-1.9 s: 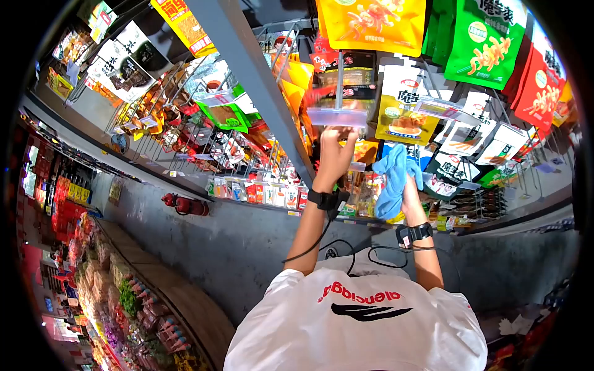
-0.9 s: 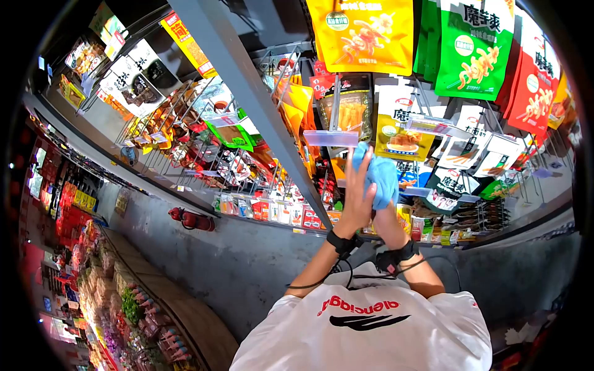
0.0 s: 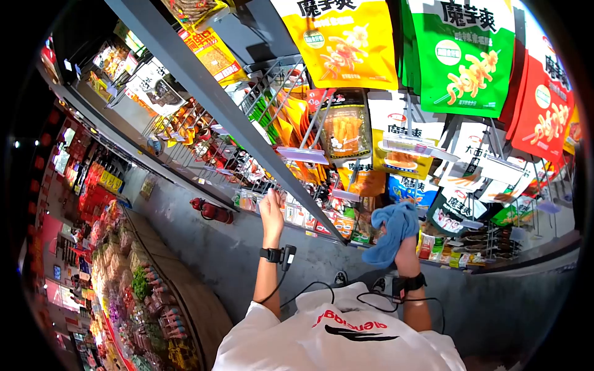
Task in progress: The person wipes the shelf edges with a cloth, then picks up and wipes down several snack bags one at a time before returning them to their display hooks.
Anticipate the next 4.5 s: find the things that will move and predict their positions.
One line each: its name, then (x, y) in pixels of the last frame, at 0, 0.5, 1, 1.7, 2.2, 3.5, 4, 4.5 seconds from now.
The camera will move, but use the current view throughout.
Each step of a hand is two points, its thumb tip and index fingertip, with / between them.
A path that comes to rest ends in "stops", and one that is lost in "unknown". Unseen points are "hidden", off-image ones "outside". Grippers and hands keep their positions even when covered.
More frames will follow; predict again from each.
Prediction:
blue cleaning cloth: (392, 232) (370, 237) (333, 236) (339, 162) (318, 170) (318, 246) (295, 227) (263, 169)
orange snack bag with white label: (299, 134) (299, 134) (299, 139) (277, 161) (281, 155) stops
yellow and white snack bag with window: hidden hidden (278, 113) (278, 113) (278, 113) (285, 116) (261, 134) (248, 147)
left hand: (271, 187)/(277, 201) (299, 157)/(291, 143) (305, 151)/(292, 134) (274, 156)/(287, 160) (272, 154)/(291, 156) (279, 126)/(279, 119) (265, 146)/(268, 137) (247, 154)/(251, 159)
right hand: (405, 211)/(393, 212) (397, 219)/(376, 211) (357, 219)/(346, 215) (326, 155)/(331, 148) (319, 187)/(331, 161) (324, 233)/(324, 227) (298, 222)/(298, 218) (251, 180)/(252, 174)

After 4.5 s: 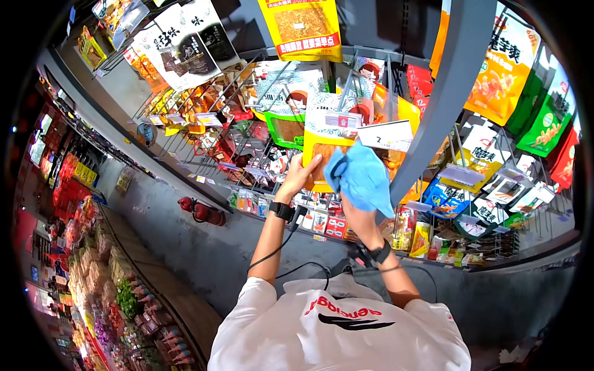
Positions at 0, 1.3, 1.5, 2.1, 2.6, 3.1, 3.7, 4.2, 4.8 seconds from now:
blue cleaning cloth: (360, 178) (340, 182) (339, 161) (327, 179) (352, 155) (328, 183) (380, 163) (349, 200) (374, 169)
yellow and white snack bag with window: (329, 147) (342, 147) (337, 147) (340, 149) (340, 151) (340, 145) (339, 146) (334, 157) (343, 166)
left hand: (320, 155)/(319, 160) (324, 169)/(329, 161) (320, 162)/(329, 160) (318, 165)/(327, 168) (322, 161)/(330, 168) (318, 156)/(327, 162) (320, 151)/(327, 153) (331, 167)/(320, 132) (340, 168)/(331, 136)
right hand: (340, 190)/(342, 182) (331, 197)/(329, 191) (343, 174)/(343, 167) (321, 199)/(322, 188) (345, 158)/(352, 146) (326, 189)/(320, 174) (369, 157)/(374, 155) (345, 179)/(339, 174) (360, 169)/(352, 163)

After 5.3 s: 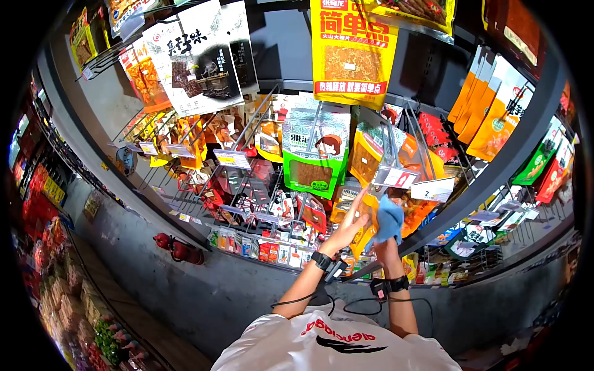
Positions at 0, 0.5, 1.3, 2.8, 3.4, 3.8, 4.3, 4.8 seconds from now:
blue cleaning cloth: (389, 220) (388, 206) (382, 226) (387, 252) (343, 225) (349, 225) (354, 219) (355, 214)
yellow and white snack bag with window: (368, 215) (368, 213) (367, 214) (371, 157) stops
left hand: (368, 214)/(364, 187) (366, 210)/(362, 189) (366, 213)/(365, 191) (374, 179)/(364, 156) (352, 244)/(349, 243) (351, 246)/(347, 250) (356, 242)/(352, 248) (358, 240)/(355, 247)
right hand: (382, 223)/(375, 211) (376, 209)/(367, 201) (377, 231)/(373, 221) (393, 240)/(390, 232) (350, 234)/(351, 225) (349, 232)/(365, 218) (357, 217)/(368, 214) (355, 203)/(367, 199)

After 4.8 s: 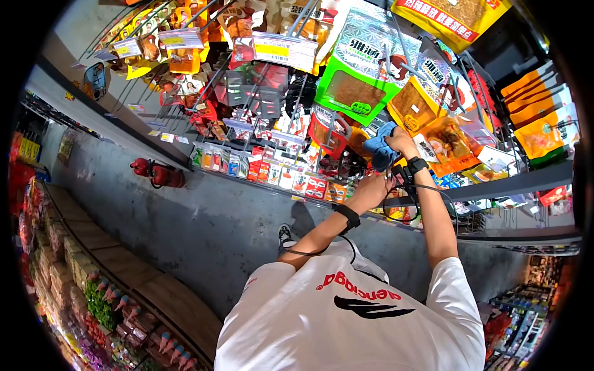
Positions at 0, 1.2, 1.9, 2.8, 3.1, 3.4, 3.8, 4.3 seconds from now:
blue cleaning cloth: (381, 147) (381, 124) (379, 116) (372, 140) (377, 159) (380, 163) (416, 163) (350, 122)
left hand: (390, 179)/(382, 185) (387, 182)/(383, 185) (383, 186)/(380, 188) (393, 178)/(384, 190) (392, 179)/(384, 188) (391, 180)/(383, 195) (353, 143)/(348, 148) (334, 143)/(326, 131)
right hand: (384, 135)/(395, 133) (389, 110)/(391, 108) (386, 103)/(385, 103) (378, 127)/(384, 124) (381, 157)/(392, 151) (388, 162)/(395, 168) (434, 169)/(437, 154) (374, 125)/(379, 108)

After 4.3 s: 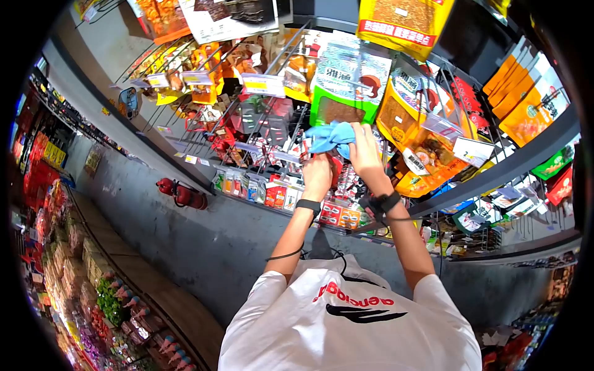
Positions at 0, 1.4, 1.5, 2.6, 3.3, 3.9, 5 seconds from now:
blue cleaning cloth: (331, 138) (327, 130) (328, 129) (326, 118) (326, 147) (320, 156) (287, 140)
left hand: (329, 161)/(321, 151) (325, 160)/(321, 160) (329, 161)/(322, 160) (330, 160)/(325, 159) (331, 165)/(321, 163) (290, 146)/(286, 137) (298, 157)/(290, 154)
right hand: (353, 140)/(355, 124) (330, 128)/(334, 109) (329, 125)/(333, 106) (328, 119)/(323, 109) (323, 146)/(325, 143) (316, 153)/(318, 140) (286, 139)/(288, 131)

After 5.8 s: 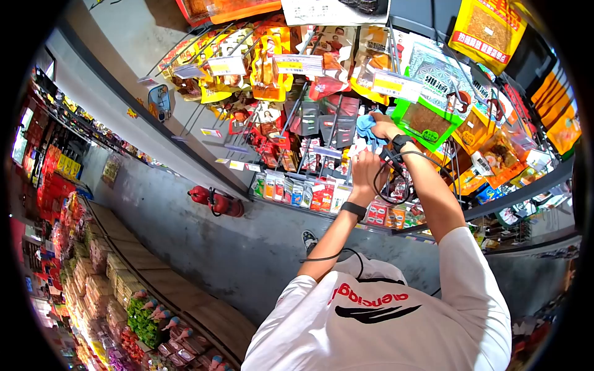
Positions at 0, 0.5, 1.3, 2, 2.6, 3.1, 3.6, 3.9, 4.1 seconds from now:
blue cleaning cloth: (368, 128) (368, 122) (370, 117) (369, 115) (368, 126) (367, 144) (344, 114) (325, 135) (328, 137)
left hand: (388, 161)/(376, 160) (387, 163)/(378, 156) (386, 161)/(377, 154) (387, 161)/(377, 154) (385, 164)/(377, 159) (389, 162)/(377, 159) (387, 167)/(380, 158) (379, 173)/(379, 159) (366, 173)/(364, 165)
right hand: (372, 124)/(368, 112) (371, 116)/(367, 109) (373, 111)/(372, 106) (373, 106)/(370, 100) (367, 122)/(369, 112) (370, 144)/(368, 133) (351, 123)/(345, 102) (330, 141)/(325, 126) (330, 140)/(324, 123)

